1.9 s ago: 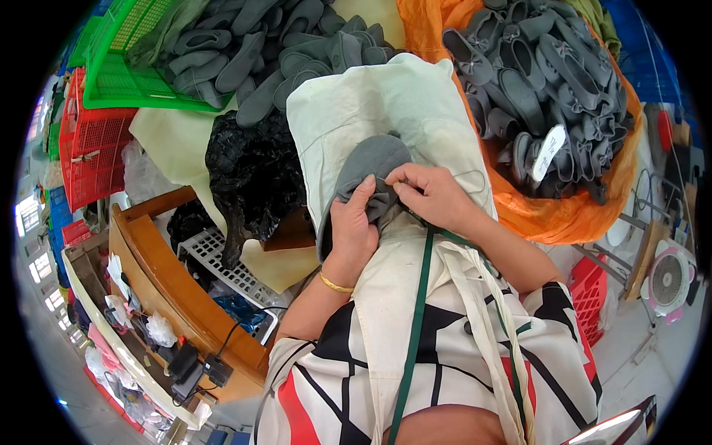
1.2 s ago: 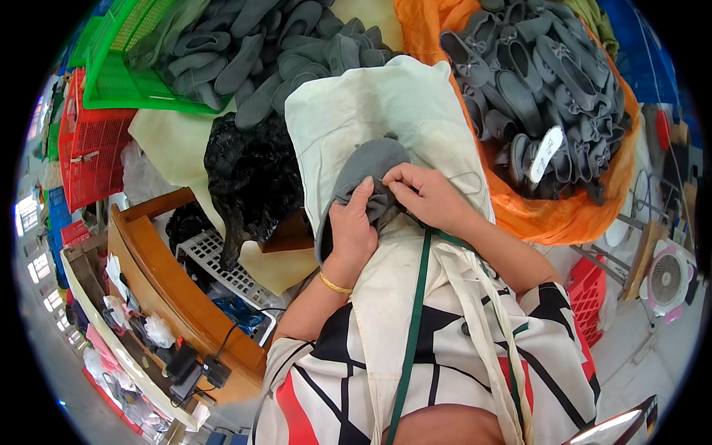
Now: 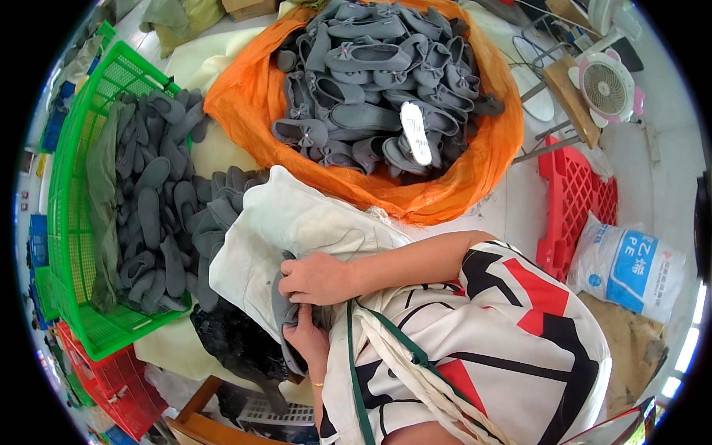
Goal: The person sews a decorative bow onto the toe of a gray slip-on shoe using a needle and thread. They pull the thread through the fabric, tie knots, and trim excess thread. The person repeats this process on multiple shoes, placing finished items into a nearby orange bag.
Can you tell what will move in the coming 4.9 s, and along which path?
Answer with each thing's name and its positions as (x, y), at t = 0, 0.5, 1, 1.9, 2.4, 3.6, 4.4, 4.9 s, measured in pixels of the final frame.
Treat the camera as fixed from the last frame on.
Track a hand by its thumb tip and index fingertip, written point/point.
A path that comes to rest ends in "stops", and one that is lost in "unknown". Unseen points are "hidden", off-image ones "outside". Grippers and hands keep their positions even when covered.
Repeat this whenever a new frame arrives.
gray slip-on shoe: (285, 311) (256, 280) (292, 272) (297, 281) (295, 279) (293, 278) stops
gray fabric bow: (310, 314) (302, 308) (294, 301) (300, 294) (307, 295) (312, 292) (318, 289) (318, 289)
sewing needle with thread: hidden hidden (377, 148) (439, 109) (327, 244) (322, 289) stops
left hand: (302, 299)/(298, 289) (299, 299)/(289, 302) (298, 288)/(292, 288) (312, 286)/(318, 294) (303, 302)/(311, 293) (306, 302)/(309, 294) (317, 298)/(316, 290) (315, 299)/(312, 292)
right hand: (295, 298)/(293, 290) (290, 273)/(296, 280) (380, 140)/(382, 146) (446, 96)/(446, 99) (333, 245)/(329, 245) (329, 290)/(328, 289) (326, 290)/(332, 287) (329, 290)/(324, 290)

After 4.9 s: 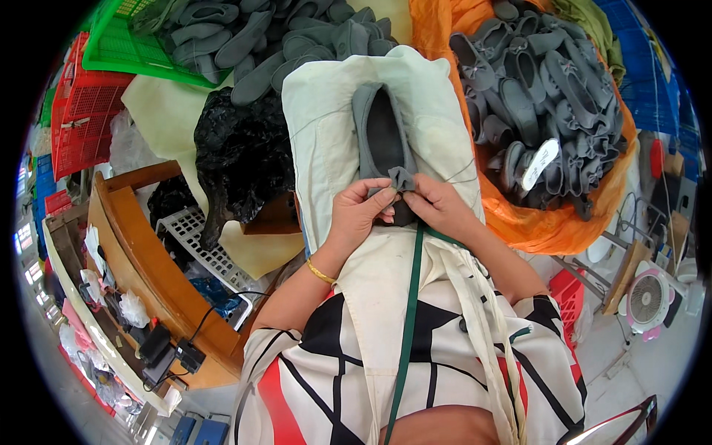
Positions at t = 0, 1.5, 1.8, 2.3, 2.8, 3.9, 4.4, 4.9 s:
gray slip-on shoe: (385, 149) (383, 146) (383, 157) (384, 156) (378, 155) stops
gray fabric bow: (398, 186) (374, 190) (372, 199) (373, 201) (383, 208) (385, 214) stops
sewing needle with thread: (402, 194) (421, 162) (583, 137) hidden hidden (388, 200) stops
left hand: (386, 191)/(387, 181) (383, 198)/(382, 188) (385, 202)/(384, 195) (385, 203)/(385, 196) (376, 213)/(377, 199) (370, 221)/(375, 209) stops
right hand: (410, 197)/(403, 193) (424, 156)/(415, 167) (593, 135)/(588, 151) (452, 168)/(446, 159) (401, 182)/(396, 173) (403, 203)/(396, 199) (394, 199)/(391, 197) (395, 201)/(390, 198)

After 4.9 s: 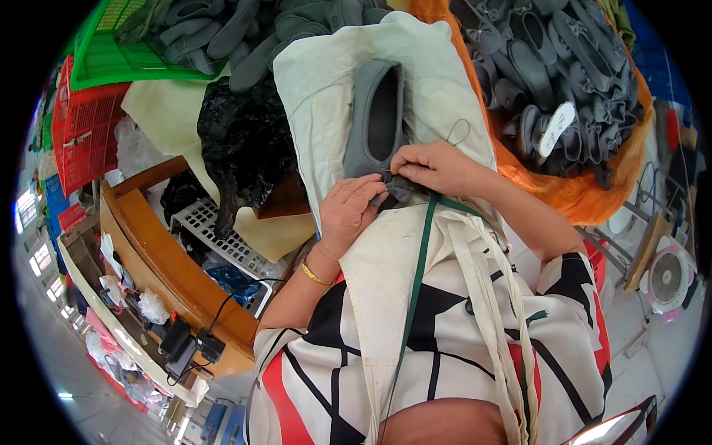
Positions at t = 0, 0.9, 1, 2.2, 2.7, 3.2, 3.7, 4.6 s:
gray fabric bow: (393, 189) (394, 195) (395, 197) (386, 184) (385, 185) (383, 185) (379, 182) hidden
sewing needle with thread: (390, 174) (367, 166) (365, 173) (394, 180) (391, 183) (388, 182) (382, 176) (371, 175)
right hand: (403, 173)/(398, 171) (378, 165)/(384, 160) (376, 173)/(383, 169) (405, 187)/(403, 182) (409, 193)/(401, 187) (405, 197)/(402, 188) (392, 189)/(399, 183) (376, 177)/(384, 172)

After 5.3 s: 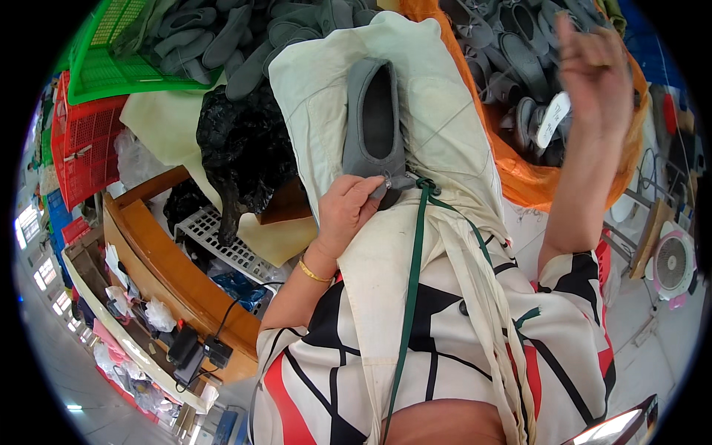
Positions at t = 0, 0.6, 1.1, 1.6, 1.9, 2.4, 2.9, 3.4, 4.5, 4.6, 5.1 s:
gray slip-on shoe: (375, 131) (371, 130) (367, 131) (372, 134) (370, 128) (313, 170) (362, 144) (339, 149) stops
gray fabric bow: (389, 182) (381, 181) (384, 177) (381, 172) (381, 170) (270, 144) (339, 110) (317, 118) (325, 131) stops
sewing needle with thread: (578, 39) (379, 162) (376, 108) (388, 106) (404, 109) hidden hidden hidden (325, 103) stops
left hand: (378, 191)/(382, 177) (364, 190)/(372, 175) (367, 186)/(372, 175) (370, 196)/(348, 195) (362, 193)/(336, 194) (254, 107)/(261, 99) (318, 79)/(320, 82) (318, 129)/(304, 114) (328, 139)/(320, 136) (329, 139)/(322, 137) (332, 142)/(326, 136)
right hand: (607, 39)/(610, 51) (397, 177)/(392, 167) (381, 120)/(393, 125) (391, 124)/(400, 123) (407, 113)/(412, 108) (499, 72)/(499, 74) (399, 76)/(393, 70) (330, 116)/(321, 95) (342, 129)/(334, 120) (341, 127)/(336, 119) (340, 131)/(340, 122)

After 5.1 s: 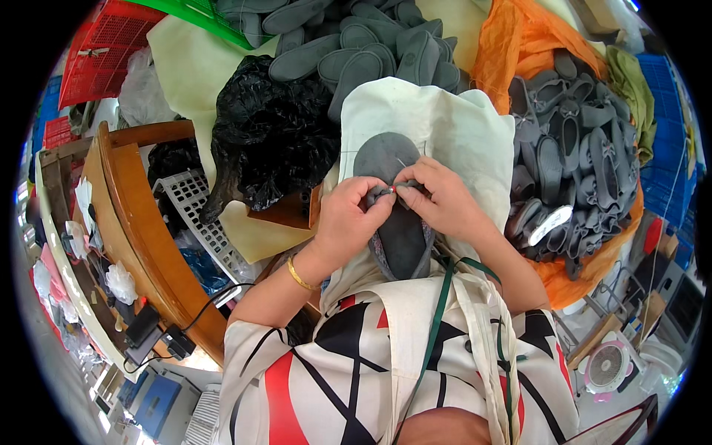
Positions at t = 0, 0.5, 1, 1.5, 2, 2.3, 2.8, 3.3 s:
gray fabric bow: (390, 189) (391, 171) (389, 167) (385, 172) (395, 164) (391, 154) (385, 162) (380, 171)
sewing needle with thread: (402, 164) (443, 153) (471, 151) (474, 196) (444, 206) (436, 199) (457, 244) (472, 227)
left hand: (389, 200)/(385, 190) (387, 167)/(381, 178) (384, 164)/(375, 173) (379, 168)/(371, 170) (386, 177)/(381, 176) (379, 160)/(374, 160) (372, 155)/(371, 155) (395, 199)/(360, 169)
right hand: (403, 195)/(404, 185) (443, 159)/(456, 166) (484, 129)/(461, 151) (501, 181)/(490, 219) (482, 177)/(471, 212) (468, 163)/(459, 191) (487, 212)/(469, 243) (471, 232)/(466, 223)

